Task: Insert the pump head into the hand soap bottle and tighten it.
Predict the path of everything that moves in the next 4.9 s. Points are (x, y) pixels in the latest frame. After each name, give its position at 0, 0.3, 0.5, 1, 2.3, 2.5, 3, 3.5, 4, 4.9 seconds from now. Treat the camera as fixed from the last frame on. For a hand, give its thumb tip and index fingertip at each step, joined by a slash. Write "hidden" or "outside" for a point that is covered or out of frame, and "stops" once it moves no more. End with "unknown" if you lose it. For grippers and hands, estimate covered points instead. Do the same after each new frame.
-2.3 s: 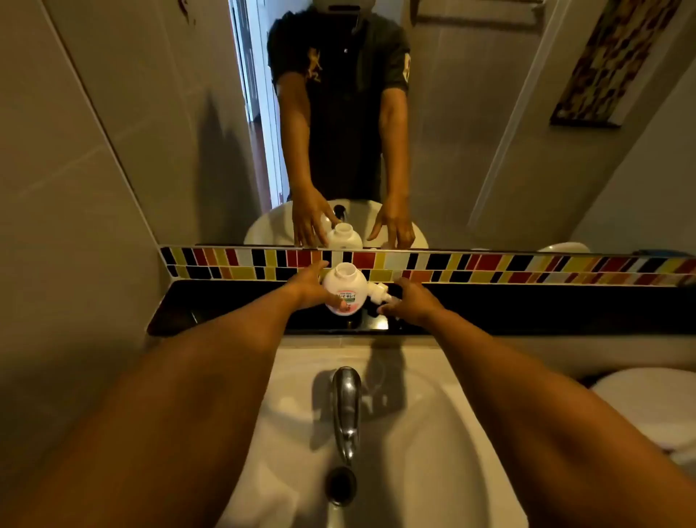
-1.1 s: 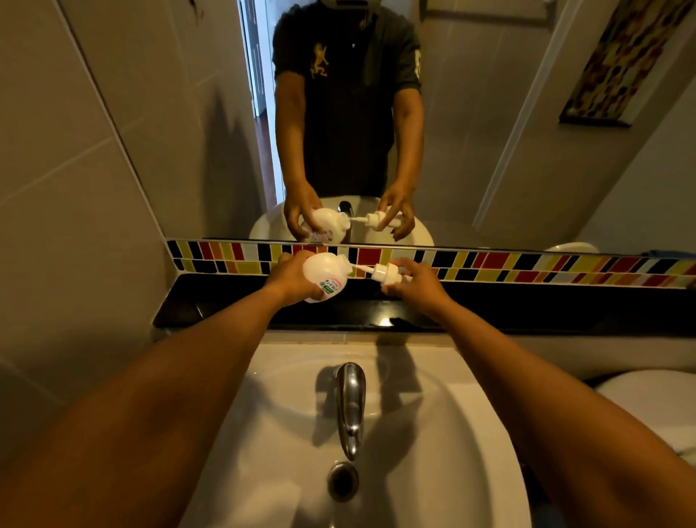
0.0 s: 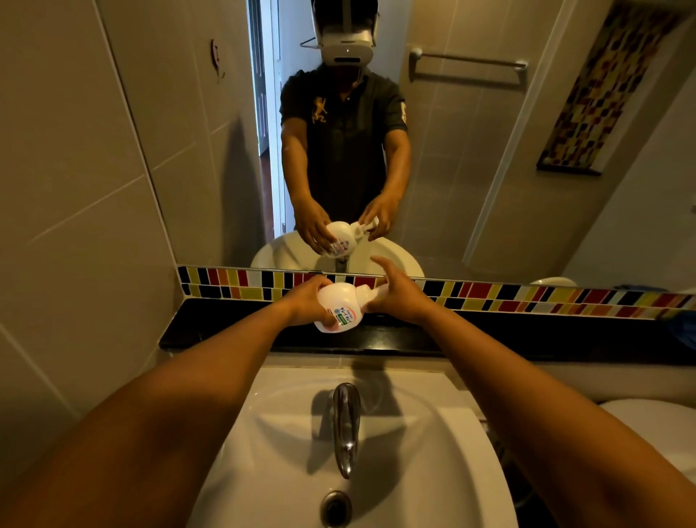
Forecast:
white hand soap bottle: (339, 307) (342, 304) (343, 303) (347, 299) (346, 289) (344, 289) (344, 285) (352, 293) (357, 291) (362, 291)
white soap pump head: (373, 292) (378, 283) (379, 281) (382, 272) (383, 264) (381, 263) (382, 259) (390, 260) (399, 256) (395, 253)
left hand: (336, 325)/(333, 288) (340, 322)/(335, 287) (342, 320)/(337, 287) (346, 314)/(340, 282) (345, 306)/(339, 273) (343, 305)/(337, 272) (343, 300)/(338, 267) (349, 299)/(347, 284) (352, 288)/(353, 284) (363, 298)/(353, 277)
right hand: (364, 309)/(371, 260) (364, 282)/(385, 263) (367, 272)/(380, 281) (365, 268)/(372, 285) (364, 266)/(364, 280) (365, 278)/(364, 274) (367, 275)/(366, 272) (369, 264)/(371, 271) (371, 253)/(371, 261) (382, 254)/(379, 270)

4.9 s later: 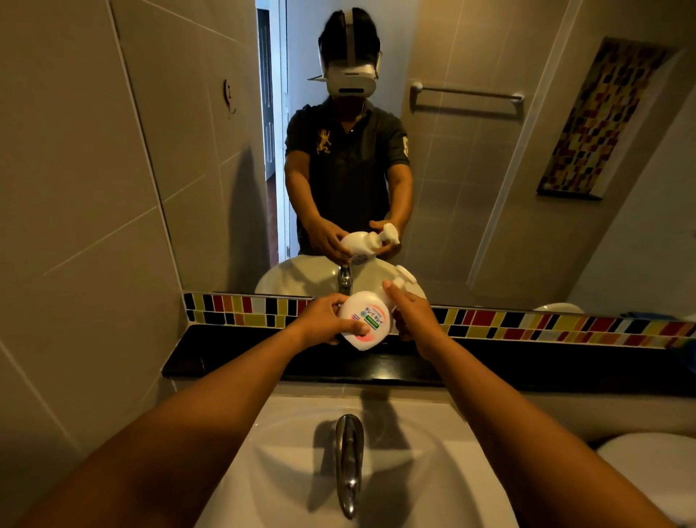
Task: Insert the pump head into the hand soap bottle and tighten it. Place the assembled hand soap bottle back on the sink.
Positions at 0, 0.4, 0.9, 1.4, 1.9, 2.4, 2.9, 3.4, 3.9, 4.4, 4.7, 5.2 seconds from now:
white hand soap bottle: (365, 320) (362, 316) (358, 336) stops
white soap pump head: (398, 283) (378, 274) (363, 303) (359, 308) stops
left hand: (367, 328)/(356, 306) (360, 324)/(353, 309) (351, 350)/(347, 322) (351, 351)/(345, 324) (350, 351)/(346, 325) (351, 349)/(344, 323) (350, 350)/(344, 324) (351, 350)/(344, 324) (351, 350)/(344, 323) (351, 350)/(345, 325) (351, 350)/(345, 324) (350, 351)/(338, 319)
right hand: (385, 283)/(382, 299) (366, 331)/(371, 320) (362, 353)/(368, 328) (360, 354)/(366, 331) (361, 302)/(368, 281) (351, 304)/(371, 297) (354, 307)/(360, 292) (357, 308)/(363, 289) (355, 308)/(364, 288) (360, 309)/(364, 293) (359, 310)/(365, 294) (362, 323)/(374, 297)

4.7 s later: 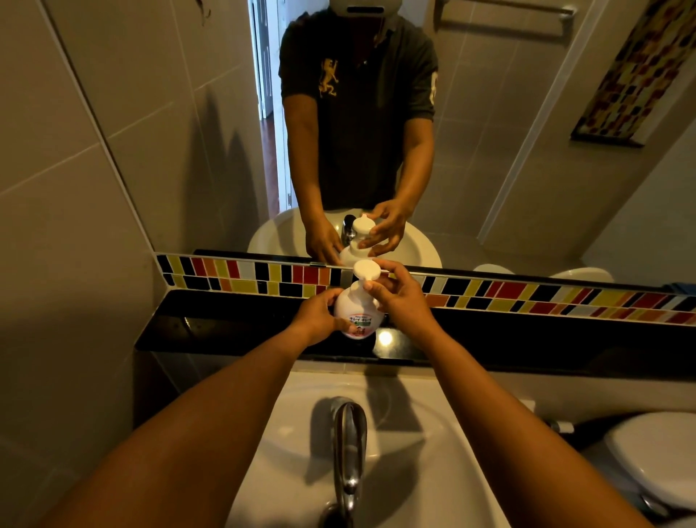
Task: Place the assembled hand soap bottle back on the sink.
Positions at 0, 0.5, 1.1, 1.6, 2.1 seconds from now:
left hand: (354, 327)/(348, 295) (354, 329)/(340, 288) (349, 324)/(342, 295) (340, 320)/(327, 288) (320, 332)/(309, 306)
right hand: (366, 284)/(373, 263) (369, 299)/(384, 266) (368, 321)/(375, 297) (376, 322)/(385, 303) (396, 336)/(403, 316)

